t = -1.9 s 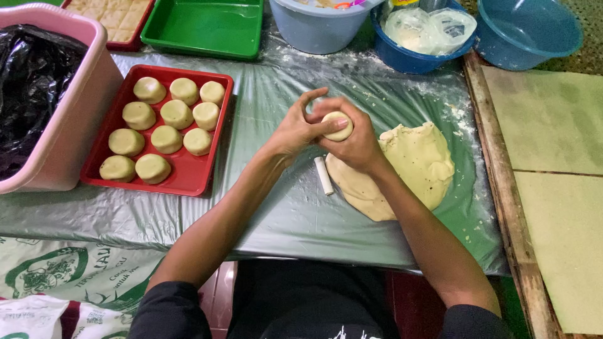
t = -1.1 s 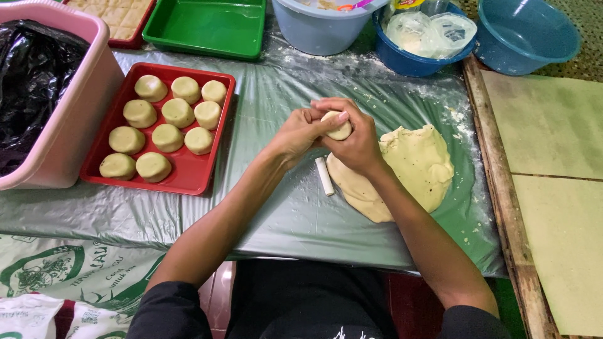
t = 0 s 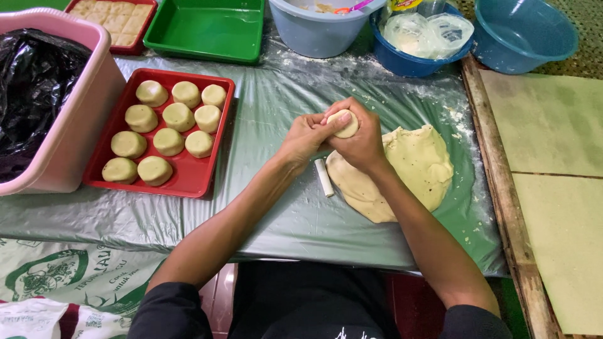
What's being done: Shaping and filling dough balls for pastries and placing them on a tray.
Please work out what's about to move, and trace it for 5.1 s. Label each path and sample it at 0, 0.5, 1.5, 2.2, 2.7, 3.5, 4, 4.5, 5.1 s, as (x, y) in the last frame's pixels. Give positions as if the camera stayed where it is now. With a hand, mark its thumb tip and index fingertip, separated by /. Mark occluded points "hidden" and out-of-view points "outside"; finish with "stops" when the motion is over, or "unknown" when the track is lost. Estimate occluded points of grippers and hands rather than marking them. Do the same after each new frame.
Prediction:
round dough ball: (343, 123) (338, 127) (340, 128) (340, 123) (329, 114) (325, 110) (329, 111) (329, 111) (337, 130)
left hand: (345, 119)/(341, 125) (345, 116)/(346, 119) (348, 116)/(347, 125) (348, 130)/(330, 107) (325, 94)/(324, 96) (340, 103)/(336, 111) (339, 107)/(338, 112) (343, 115)/(339, 116) (341, 121)/(341, 120)
right hand: (320, 124)/(325, 118) (316, 137)/(314, 104) (319, 130)/(314, 119) (318, 130)/(321, 115) (308, 135)/(322, 96) (321, 127)/(327, 89) (343, 111)/(328, 84) (321, 128)/(324, 93) (311, 132)/(319, 119)

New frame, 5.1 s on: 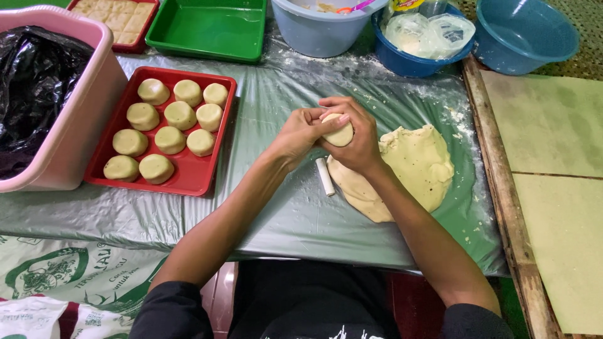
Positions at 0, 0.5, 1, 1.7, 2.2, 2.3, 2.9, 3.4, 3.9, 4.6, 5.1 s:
round dough ball: (337, 130) (337, 131) (341, 131) (342, 125) (339, 126) (339, 126) (331, 110) (334, 118) (330, 120) (337, 126) (339, 128)
left hand: (342, 121)/(341, 120) (349, 136)/(346, 120) (351, 135)/(348, 125) (345, 131)/(331, 99) (342, 123)/(331, 99) (342, 122)/(332, 97) (329, 87)/(339, 103) (337, 99)/(343, 112) (344, 119)/(343, 122) (347, 123)/(344, 127) (347, 122)/(328, 112)
right hand: (312, 132)/(320, 119) (313, 131)/(322, 117) (324, 123)/(328, 115) (324, 131)/(335, 95) (317, 134)/(328, 105) (318, 132)/(324, 105) (320, 122)/(332, 92) (315, 128)/(330, 87) (315, 132)/(323, 98) (319, 132)/(319, 112) (320, 133)/(319, 117)

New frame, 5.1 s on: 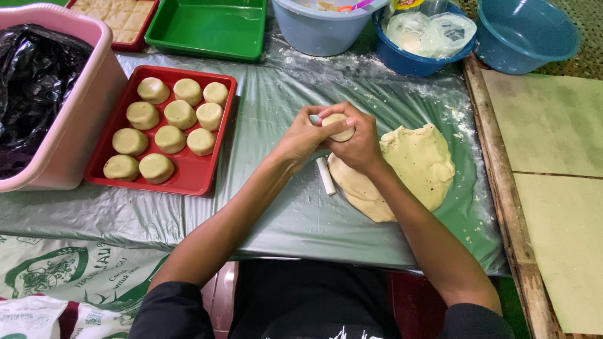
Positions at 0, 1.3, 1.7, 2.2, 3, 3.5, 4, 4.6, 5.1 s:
round dough ball: (338, 127) (332, 124) (334, 114) (327, 108) (331, 121) (332, 126) (328, 117) stops
left hand: (346, 121)/(327, 111) (340, 117)/(322, 105) (348, 128)/(326, 104) (338, 101)/(338, 106) (344, 117)/(342, 120) (346, 133)/(343, 125) (340, 106)/(340, 112) (341, 107)/(340, 114) (339, 98)/(336, 117)
right hand: (319, 132)/(319, 116) (312, 141)/(315, 106) (328, 124)/(326, 97) (321, 122)/(329, 91) (313, 130)/(323, 92) (315, 133)/(318, 104) (317, 128)/(321, 98) (321, 126)/(321, 95) (325, 122)/(322, 92)

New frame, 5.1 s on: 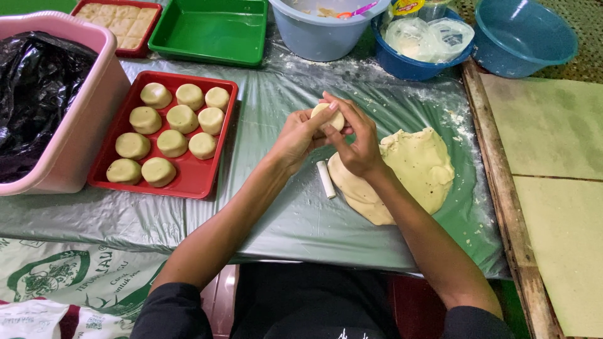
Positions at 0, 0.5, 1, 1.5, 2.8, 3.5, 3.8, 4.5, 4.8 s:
round dough ball: (328, 118) (327, 119) (326, 106) (168, 138) (242, 117) stops
red tray of dough balls: (165, 134) (165, 134) (165, 134) (165, 134) (165, 134) (171, 132) (193, 131) (271, 109) (268, 109)
left hand: (339, 102)/(336, 121) (334, 102)/(337, 119) (287, 88)/(329, 114) (333, 127)/(347, 136) (339, 131)/(343, 140) (279, 171)/(289, 178) (240, 169)/(251, 177) (199, 83)/(200, 96) (191, 62)/(191, 67)
right hand: (325, 126)/(322, 97) (317, 135)/(322, 98) (327, 113)/(328, 86) (222, 154)/(187, 117) (204, 103)/(207, 101) (224, 119)/(234, 122) (244, 131)/(256, 132) (301, 136)/(299, 138) (336, 101)/(341, 121)

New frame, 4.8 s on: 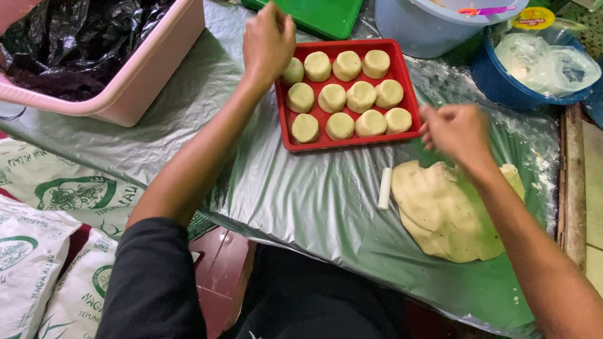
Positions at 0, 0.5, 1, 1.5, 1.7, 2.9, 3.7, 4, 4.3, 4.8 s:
red tray of dough balls: (348, 95) (349, 95) (350, 96) (378, 89) (329, 51) (307, 27) (295, 5) outside outside outside
green plastic tray: (316, 12) outside outside (264, 64) (238, 129) (301, 184) (298, 177) (296, 174) (298, 169) (296, 160)
left hand: (285, 21)/(284, 26) (287, 23)/(293, 15) (316, 17)/(321, 5) (252, 119)/(259, 119) (233, 177)/(245, 168) (277, 226)/(287, 225) (280, 222)/(288, 221) (284, 221)/(291, 218) (286, 215)/(293, 213) (287, 210)/(297, 207)
right hand: (426, 110)/(424, 133) (412, 88)/(417, 97) (414, 89)/(415, 89) (398, 89)/(396, 91) (388, 82)/(387, 87) (368, 42)/(366, 60) (326, 47)/(315, 42) (327, 40)/(317, 41) (332, 34)/(323, 27) (320, 32)/(317, 25)

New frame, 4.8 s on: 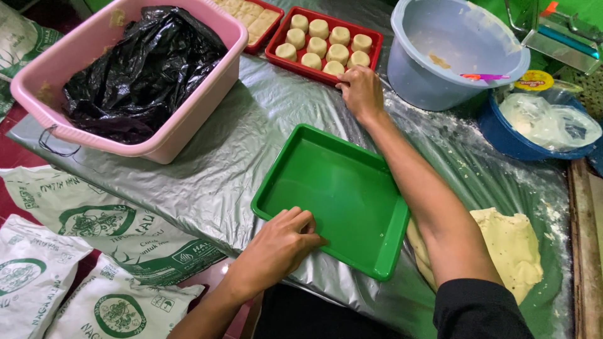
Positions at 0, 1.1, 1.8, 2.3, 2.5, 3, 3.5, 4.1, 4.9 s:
red tray of dough balls: (323, 46) (322, 44) (337, 59) stops
green plastic tray: (333, 200) (338, 191) (310, 149) (289, 143) (292, 142) (276, 140) (278, 141) stops
large slab of dough: (492, 252) (492, 252) (492, 252) (492, 252) (492, 252) (508, 273) (514, 270) (530, 274) (537, 278)
left hand: (314, 245)/(323, 242) (318, 242)/(333, 235) (290, 195)/(298, 193) (316, 184)/(321, 161) (319, 188)/(329, 157) (320, 172)/(321, 150) (323, 182)/(320, 149) (464, 210)/(462, 202) (472, 260)/(466, 231)
right hand: (340, 83)/(337, 77) (349, 81)/(348, 79) (435, 145)/(430, 140) (460, 171)/(457, 165) (459, 202)/(453, 194) (419, 241)/(423, 217) (408, 240)/(430, 223) (426, 224)/(437, 230) (496, 185)/(506, 216)

